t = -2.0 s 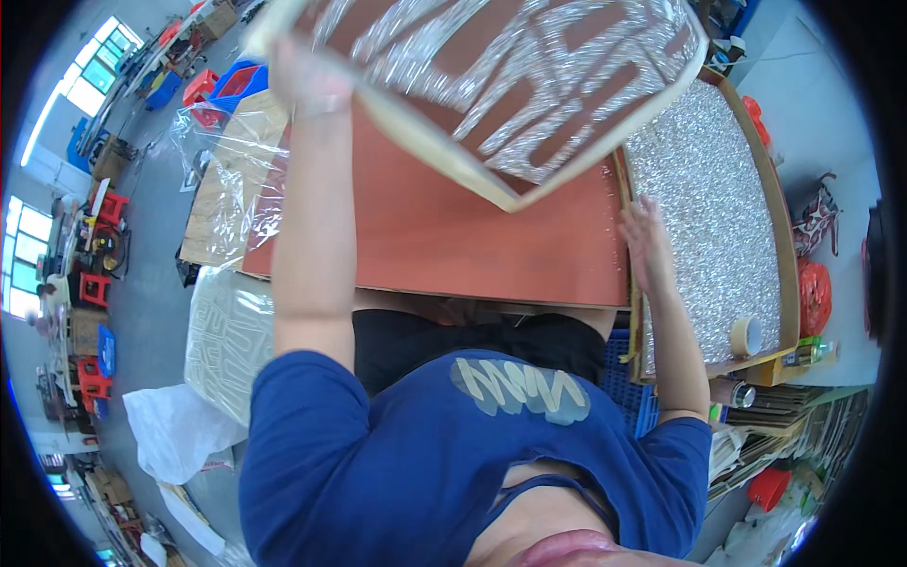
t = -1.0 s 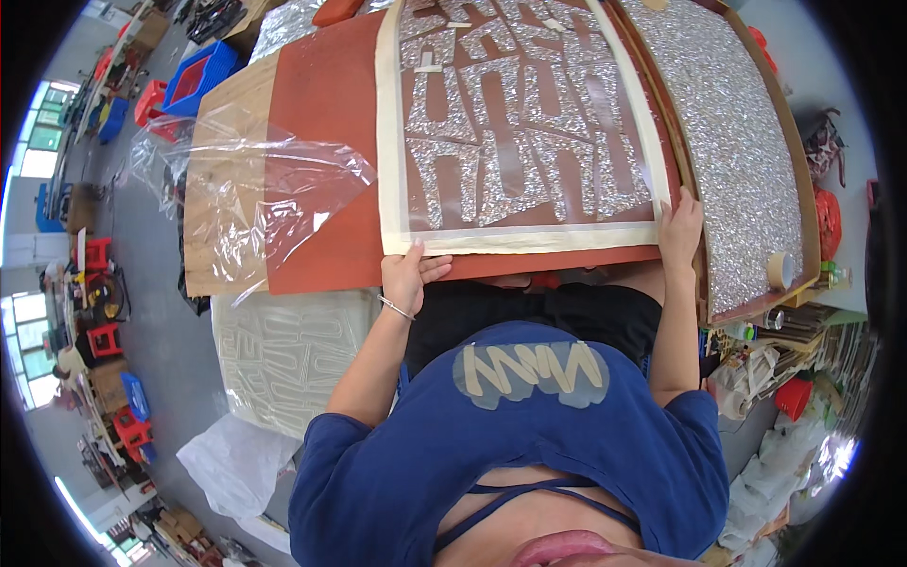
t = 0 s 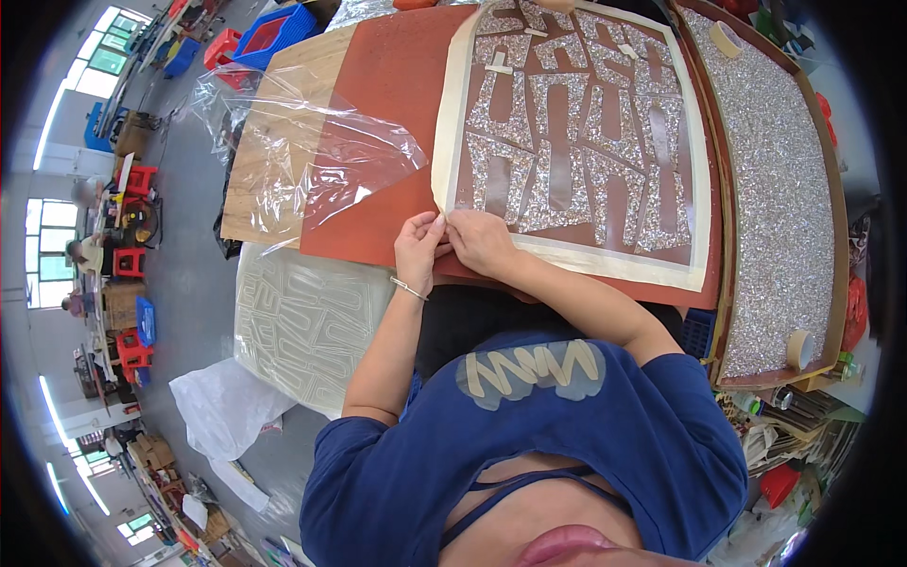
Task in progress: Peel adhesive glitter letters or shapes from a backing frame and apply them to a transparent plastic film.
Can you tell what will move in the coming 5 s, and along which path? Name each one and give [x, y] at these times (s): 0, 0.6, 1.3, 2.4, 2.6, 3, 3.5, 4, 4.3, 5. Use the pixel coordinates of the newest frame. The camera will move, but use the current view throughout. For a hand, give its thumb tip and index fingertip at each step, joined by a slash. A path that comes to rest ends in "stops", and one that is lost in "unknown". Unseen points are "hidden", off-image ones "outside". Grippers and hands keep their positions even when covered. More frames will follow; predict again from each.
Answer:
brown stencil frame with cream tape border: [578, 135] [574, 140] [578, 137] [589, 127] [574, 135] [584, 113] [594, 109] [587, 130] [583, 130] [578, 123]
left hand: [436, 217]/[441, 216] [450, 217]/[453, 219] [459, 227]/[457, 212] [448, 219]/[459, 199] [443, 167]/[439, 157] [483, 137]/[483, 120] [462, 162]/[466, 140] [509, 191]/[505, 160] [533, 152]/[531, 148] [526, 154]/[515, 144]
right hand: [448, 228]/[455, 227] [470, 216]/[474, 225] [498, 199]/[513, 195] [583, 136]/[586, 141] [525, 212]/[527, 206] [461, 91]/[491, 116] [562, 74]/[574, 77] [542, 157]/[550, 156] [546, 203]/[544, 161] [548, 153]/[545, 147]

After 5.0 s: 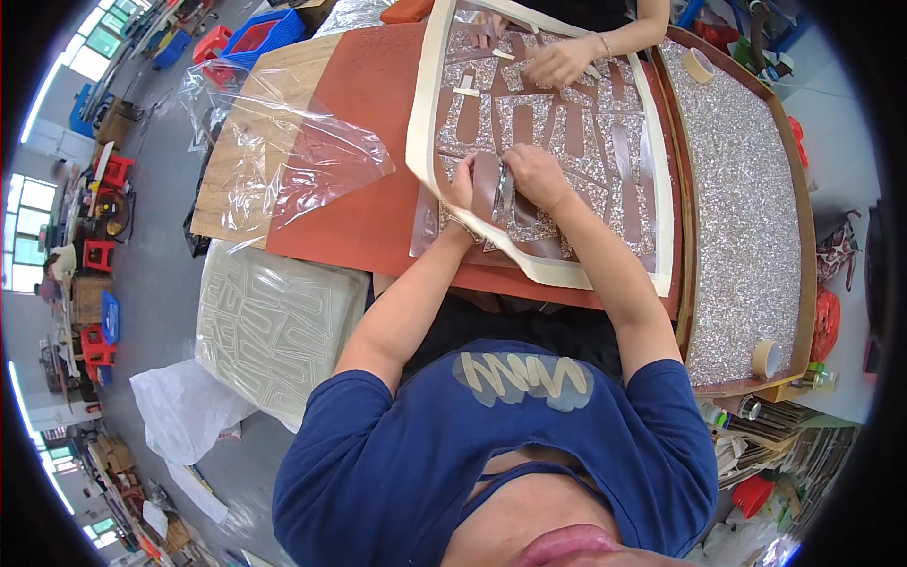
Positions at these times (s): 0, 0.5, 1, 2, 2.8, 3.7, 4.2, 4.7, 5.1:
left hand: [490, 167]/[479, 158] [500, 163]/[494, 155] [481, 164]/[471, 150] [490, 169]/[475, 158] [488, 150]/[472, 133] [473, 121]/[463, 99] [471, 117]/[464, 93] [477, 129]/[471, 103] [491, 165]/[495, 135]
right hand: [511, 167]/[508, 162] [510, 156]/[509, 144] [520, 160]/[510, 148] [478, 144]/[481, 142] [486, 96]/[492, 96] [473, 105]/[468, 95] [480, 89]/[480, 85] [499, 104]/[505, 90] [517, 189]/[526, 153]

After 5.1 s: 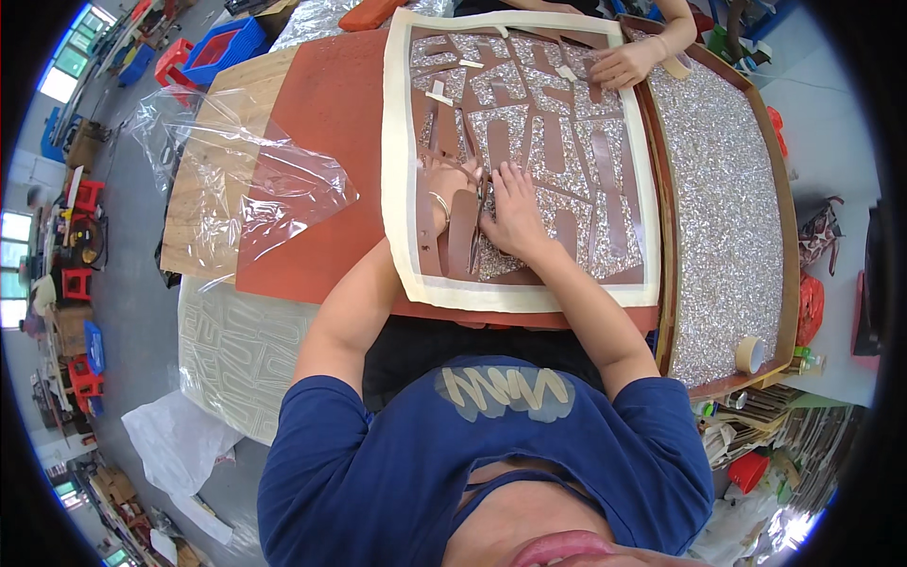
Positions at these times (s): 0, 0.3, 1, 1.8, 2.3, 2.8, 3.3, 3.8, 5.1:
brown stencil frame with cream tape border: [520, 156] [528, 156] [517, 164] [522, 165] [523, 162] [531, 147] [520, 153] [523, 158] [516, 183]
left hand: [462, 181]/[465, 148] [480, 181]/[479, 149] [480, 180]/[482, 150] [490, 175]/[485, 147] [496, 178]/[491, 147] [491, 181]/[486, 153] [482, 184]/[480, 159] [478, 199]/[476, 186] [484, 291]/[499, 264]
right hand: [490, 207]/[498, 169] [498, 175]/[500, 162] [514, 247]/[515, 229] [516, 245]/[515, 240] [515, 230]/[508, 199] [526, 164]/[528, 152] [530, 155]/[529, 145] [512, 311]/[533, 253] [544, 301]/[538, 278]

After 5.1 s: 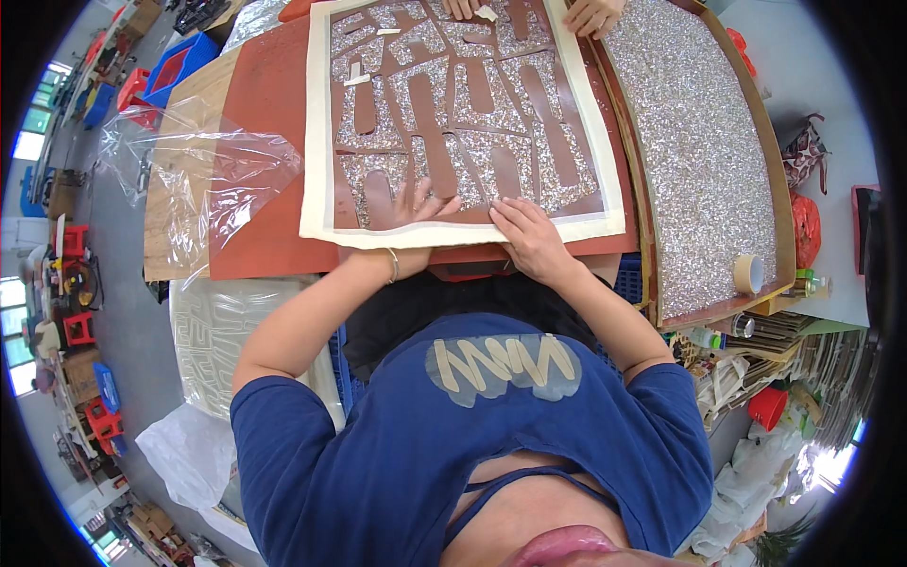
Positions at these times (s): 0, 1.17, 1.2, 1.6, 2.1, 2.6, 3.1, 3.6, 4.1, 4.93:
brown stencil frame with cream tape border: [456, 120] [440, 124] [440, 124] [433, 104] [429, 114] [427, 119] [428, 122] [424, 119] [423, 118] [434, 105]
left hand: [443, 234]/[455, 205] [500, 187]/[502, 157] [502, 187]/[504, 158] [514, 206]/[512, 191] [476, 179]/[458, 140] [464, 165]/[458, 136] [471, 168]/[462, 137] [469, 145]/[463, 136] [476, 147]/[445, 124] [450, 73]/[453, 59]
right hand: [507, 234]/[495, 211] [535, 205]/[532, 177] [535, 205]/[531, 175] [494, 151]/[494, 129] [518, 137]/[517, 132] [475, 125]/[472, 124] [478, 126]/[475, 121] [474, 84]/[466, 65] [467, 82]/[457, 69] [463, 77]/[465, 56]

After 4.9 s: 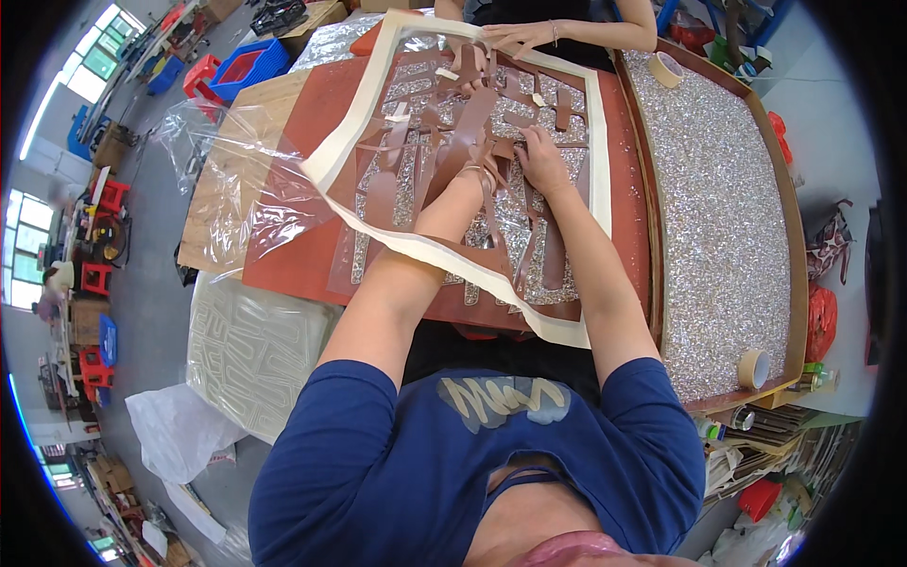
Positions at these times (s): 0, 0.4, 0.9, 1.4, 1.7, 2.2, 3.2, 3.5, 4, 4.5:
brown stencil frame with cream tape border: [475, 167] [461, 150] [475, 174] [471, 180] [476, 175] [483, 195] [476, 190] [463, 197] [470, 187] [472, 196]
left hand: [494, 139]/[499, 124] [497, 121]/[490, 127] [500, 132]/[501, 140] [509, 222]/[508, 216] [515, 187]/[518, 213] [545, 334]/[551, 303] [547, 344]/[549, 319] [541, 336]/[548, 318] [537, 338]/[547, 324] [538, 335]/[549, 314]
right hand: [506, 144]/[511, 123] [508, 148]/[506, 132] [559, 212]/[563, 197] [537, 335]/[541, 296] [546, 320]/[545, 291] [562, 306]/[561, 285] [589, 296]/[577, 292] [563, 292]/[561, 279] [556, 300]/[559, 282] [592, 217]/[597, 219]

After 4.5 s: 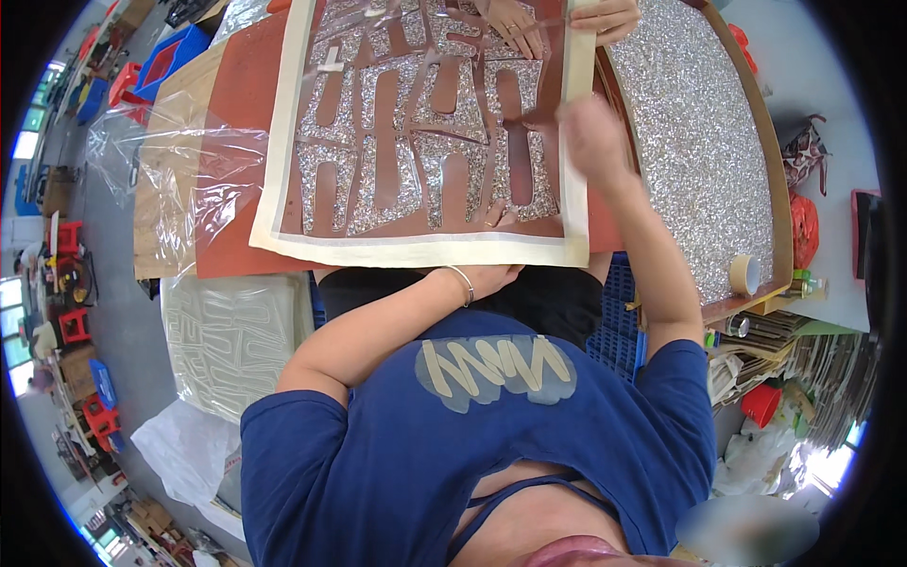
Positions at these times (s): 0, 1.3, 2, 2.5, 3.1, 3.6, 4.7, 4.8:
brown stencil frame with cream tape border: [428, 128] [411, 8] [431, 53] [414, 12] [648, 49] [669, 129] stops
left hand: [520, 260]/[529, 236] [533, 213]/[524, 214] [538, 240]/[535, 224] [538, 237]/[532, 227] [523, 265]/[527, 239] [519, 270]/[522, 237] [434, 274]/[447, 262] [439, 274]/[452, 261]
right hand: [560, 128]/[567, 130] outside outside outside [818, 111]/[815, 92] [738, 182]/[737, 176] [589, 239]/[586, 231] [569, 237]/[567, 230]

